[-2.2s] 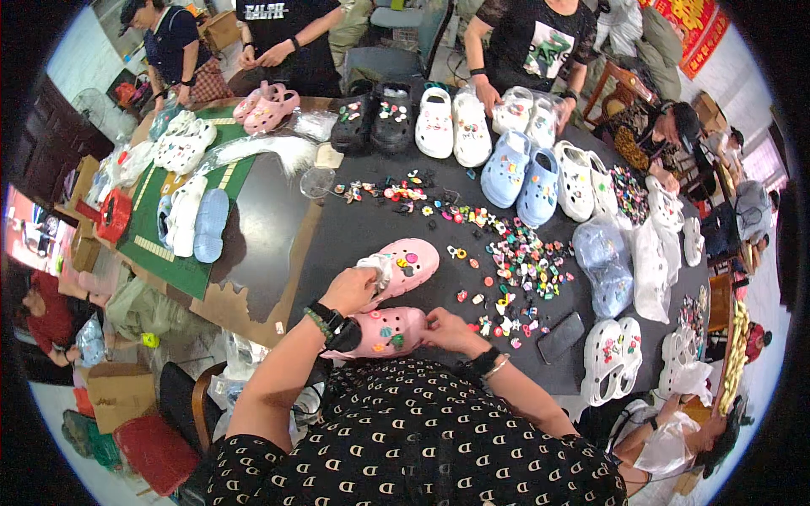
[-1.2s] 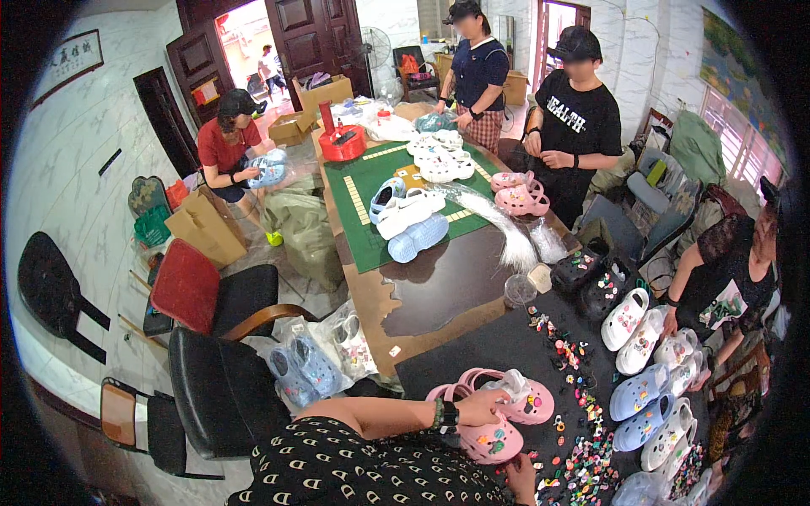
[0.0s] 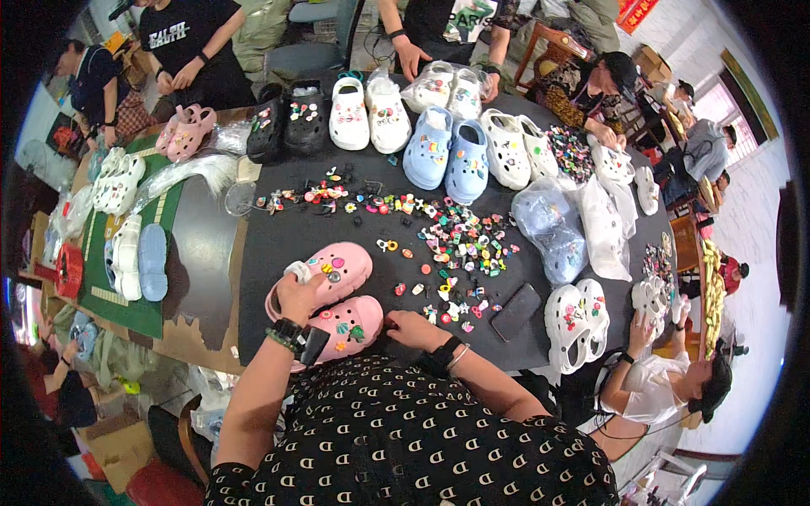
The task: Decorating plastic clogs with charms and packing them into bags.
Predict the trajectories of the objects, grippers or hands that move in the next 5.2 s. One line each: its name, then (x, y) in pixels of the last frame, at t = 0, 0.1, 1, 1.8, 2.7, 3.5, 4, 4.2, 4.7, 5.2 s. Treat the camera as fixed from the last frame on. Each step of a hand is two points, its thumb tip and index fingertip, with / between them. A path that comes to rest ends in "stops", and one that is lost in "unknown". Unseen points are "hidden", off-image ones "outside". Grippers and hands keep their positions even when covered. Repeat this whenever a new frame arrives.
pink clog with white stuffing: (327, 275) (320, 273) (325, 279) (324, 287) (333, 275) (326, 271) (330, 267) (329, 269) (306, 273) (309, 272)
left hand: (324, 275)/(311, 278) (315, 283)/(301, 277) (322, 284)/(307, 270) (330, 307)/(314, 289) (342, 294)/(325, 280) (324, 297)/(306, 271) (308, 298)/(308, 285) (313, 303)/(312, 296) (308, 305)/(304, 296) (305, 305)/(301, 294)
right hand: (388, 334)/(390, 323) (392, 332)/(393, 322) (432, 250)/(439, 234) (352, 279)/(353, 273) (363, 272)/(358, 244) (403, 272)/(405, 254) (427, 322)/(419, 297) (434, 318)/(424, 298) (439, 314)/(428, 291) (431, 314)/(423, 293)

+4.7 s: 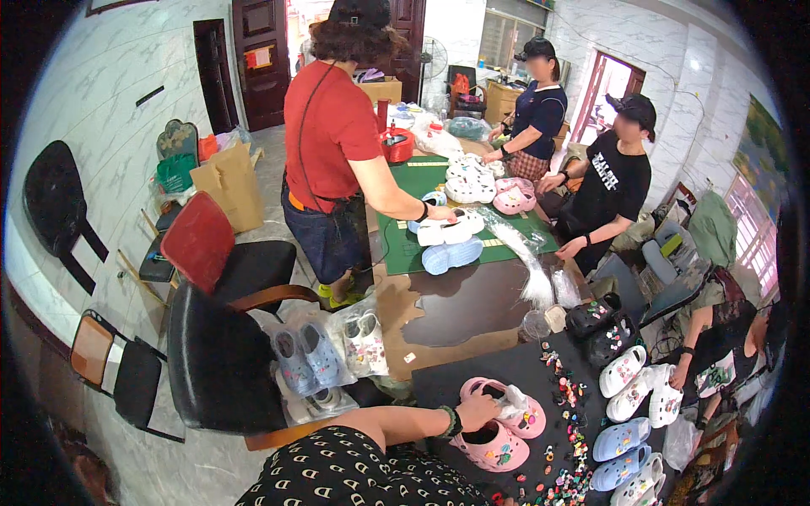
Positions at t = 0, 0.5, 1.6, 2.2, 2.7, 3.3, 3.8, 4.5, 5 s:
pink clog with green charm: (489, 444) (491, 443) (490, 445) (486, 435) (481, 434) (474, 436) (479, 434) (467, 426) (477, 426)
left hand: (488, 418)/(493, 413) (487, 416)/(494, 409) (498, 412)/(505, 400) (495, 432)/(483, 435) (498, 438)/(490, 440) (488, 441)/(484, 442) (483, 445)/(500, 440) (462, 401)/(481, 386) (475, 397)/(479, 393)
right hand: outside/(510, 498) outside/(509, 495) (499, 502)/(505, 501) (503, 488)/(509, 486) (508, 448)/(514, 445) (500, 447)/(519, 437) (506, 451)/(516, 449) unknown

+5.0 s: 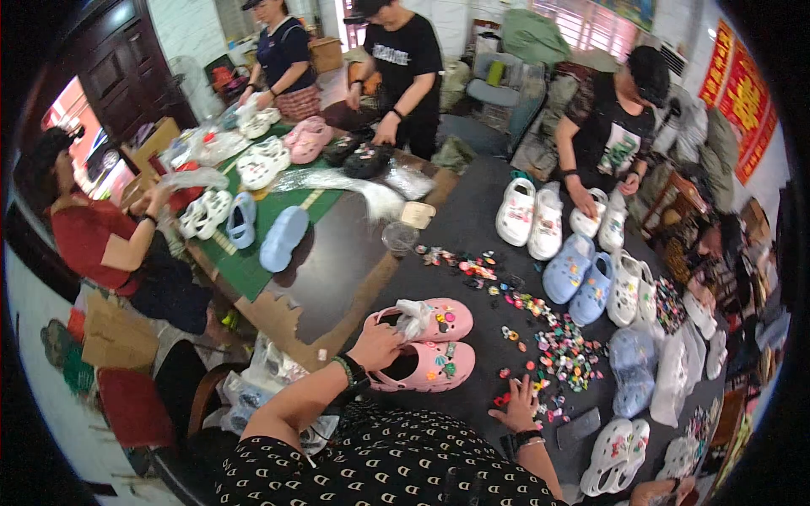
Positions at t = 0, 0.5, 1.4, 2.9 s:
pink clog with white stuffing: (424, 321) (314, 249) (307, 234) (307, 234)
pink clog with green charm: (424, 366) (334, 279) (329, 259) (329, 259)
bagged pair of blue clogs: (243, 397) hidden hidden (254, 413)
left hand: (396, 347)/(397, 342) (330, 274)/(335, 264) (355, 265)/(359, 258) (283, 430)/(269, 426)
right hand: (490, 416)/(515, 381) (482, 410)/(506, 376) (490, 407)/(501, 397) (471, 407)/(473, 365)

